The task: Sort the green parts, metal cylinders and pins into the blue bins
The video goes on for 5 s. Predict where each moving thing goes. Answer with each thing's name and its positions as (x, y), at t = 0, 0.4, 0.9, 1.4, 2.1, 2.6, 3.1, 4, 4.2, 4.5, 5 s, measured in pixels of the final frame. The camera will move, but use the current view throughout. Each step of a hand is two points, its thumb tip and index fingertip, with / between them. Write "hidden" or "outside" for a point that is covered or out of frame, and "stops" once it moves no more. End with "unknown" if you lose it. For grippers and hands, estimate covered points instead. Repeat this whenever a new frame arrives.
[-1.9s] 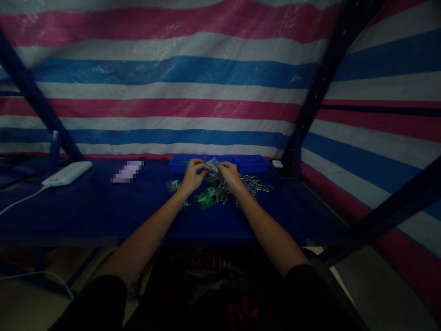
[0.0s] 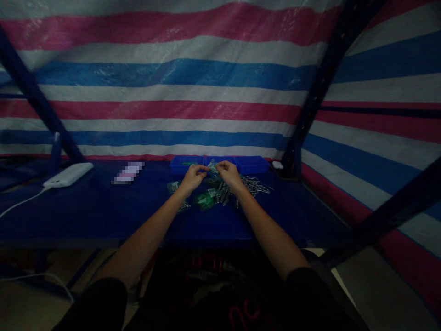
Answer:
small clear bag of green parts: (173, 188) (173, 188) (173, 188) (173, 188) (174, 187) (175, 186) (207, 163) (205, 166) (211, 170) (206, 170) (207, 169)
left hand: (206, 173)/(209, 170) (206, 169)/(204, 168) (205, 167)/(209, 171) (209, 171)/(212, 169) (198, 163)/(198, 167) (181, 191)/(176, 185) (204, 163)/(203, 163) (204, 168)/(205, 168) (208, 172)/(212, 172) (205, 167)/(208, 174) (206, 169)/(207, 167)
right hand: (215, 165)/(215, 167) (217, 171)/(211, 170) (213, 168)/(212, 167) (215, 163)/(214, 172) (214, 167)/(209, 165) (210, 173)/(209, 172) (214, 162)/(210, 174) (213, 170)/(211, 171) (217, 162)/(214, 171) (212, 168)/(210, 167) (214, 165)/(210, 173)

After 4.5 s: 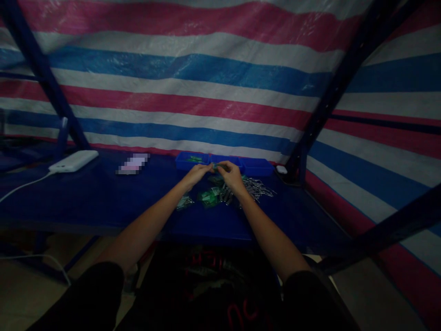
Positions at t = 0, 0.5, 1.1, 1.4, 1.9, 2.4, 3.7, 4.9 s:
small clear bag of green parts: (214, 168) (215, 167) (209, 167) (219, 163) (215, 153) (198, 146) hidden hidden
small clear bag of green parts: (185, 202) (185, 202) (185, 202) (185, 202) (185, 202) (181, 201) (219, 169) (220, 174)
left hand: (211, 165)/(213, 172) (211, 167)/(213, 165) (209, 164)/(211, 168) (212, 165)/(218, 162) (213, 158)/(215, 159) (200, 157)/(196, 147) (215, 163)/(217, 164) (207, 171)/(215, 171)
right hand: (218, 167)/(216, 165) (220, 164)/(216, 171) (217, 172)/(210, 165) (221, 158)/(218, 166) (224, 161)/(216, 159) (191, 193)/(187, 182) (230, 156)/(225, 171) (219, 169)/(220, 173)

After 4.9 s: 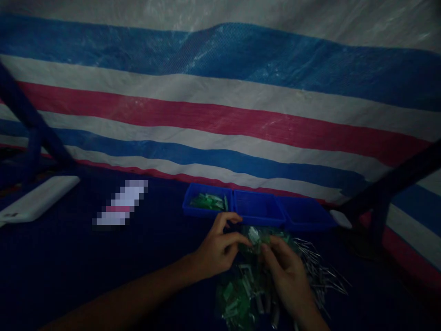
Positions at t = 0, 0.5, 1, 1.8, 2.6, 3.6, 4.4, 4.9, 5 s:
small clear bag of green parts: (254, 241) (251, 247) (250, 265) (213, 200) hidden hidden hidden hidden hidden
clear bag of bright green parts: (234, 297) (234, 297) (234, 297) (235, 290) (231, 254) (249, 248) (242, 245) (243, 247) (242, 243)
left hand: (236, 244)/(252, 248) (240, 241)/(243, 243) (234, 250)/(245, 261) (214, 197)/(202, 194) (235, 244)/(234, 247) (244, 260)/(246, 254) (233, 251)/(238, 254) (242, 253)/(240, 256) (249, 267)/(240, 256)
right hand: (260, 247)/(258, 249) (264, 253)/(259, 247) (261, 261)/(255, 257) (242, 302)/(238, 270) (241, 287)/(233, 266) (264, 254)/(264, 243) (261, 268)/(255, 242) (270, 272)/(259, 271) (265, 268)/(254, 264)

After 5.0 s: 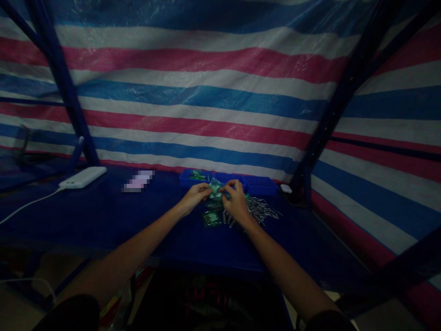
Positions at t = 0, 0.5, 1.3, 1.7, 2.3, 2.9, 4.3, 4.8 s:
left hand: (215, 189)/(212, 191) (212, 192)/(215, 191) (213, 194)/(219, 195) (209, 182)/(210, 194) (212, 192)/(218, 191) (208, 180)/(211, 188) (212, 192)/(218, 191) (209, 182)/(215, 194)
right hand: (225, 194)/(219, 191) (220, 189)/(220, 189) (225, 183)/(226, 195) (220, 194)/(215, 192) (225, 183)/(224, 194) (225, 192)/(216, 187) (224, 184)/(220, 195) (222, 193)/(216, 189)

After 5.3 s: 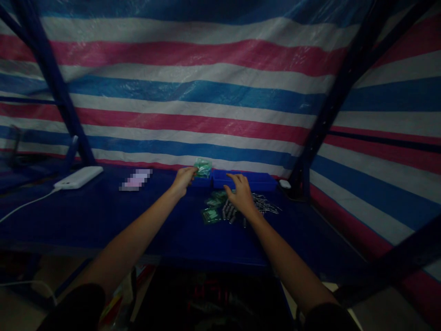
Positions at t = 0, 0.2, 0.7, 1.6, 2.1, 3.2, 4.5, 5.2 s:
clear bag of bright green parts: (203, 169) (202, 173) (194, 172) hidden hidden hidden hidden hidden
small clear bag of green parts: (218, 197) (218, 197) (215, 191) (197, 169) hidden hidden hidden hidden
small clear bag of green parts: hidden hidden hidden (226, 181) (221, 184) (222, 189) (215, 189) (221, 189)
left hand: (199, 167)/(197, 172) (201, 165)/(201, 176) (214, 186)/(213, 186) (200, 165)/(197, 161) (209, 175)/(209, 181) (218, 191)/(222, 189) (214, 181)/(215, 190) (218, 184)/(220, 192)
right hand: (226, 186)/(226, 174) (229, 185)/(229, 179) (220, 187)/(221, 192) (233, 181)/(232, 182) (229, 184)/(228, 185) (225, 185)/(224, 184) (223, 192)/(213, 184) (224, 184)/(222, 187)

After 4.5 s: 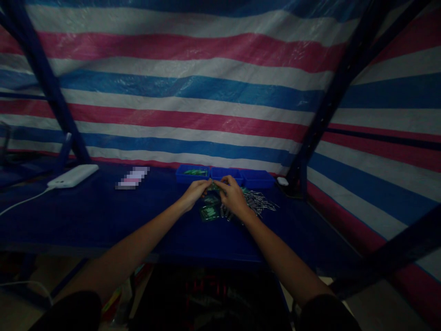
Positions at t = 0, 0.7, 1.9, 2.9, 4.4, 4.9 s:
small clear bag of green parts: (213, 187) (219, 186) (221, 191) (216, 185) (217, 184) (221, 181)
small clear bag of green parts: hidden hidden (209, 199) (197, 171) hidden hidden
left hand: (212, 179)/(213, 187) (216, 182)/(218, 189) (213, 201)/(209, 195) (201, 172)/(197, 173) (215, 180)/(213, 185) (220, 188)/(221, 187)
right hand: (221, 190)/(211, 182) (222, 181)/(219, 185) (225, 185)/(224, 185) (219, 186)/(218, 187) (223, 189)/(216, 182) (224, 180)/(221, 183)

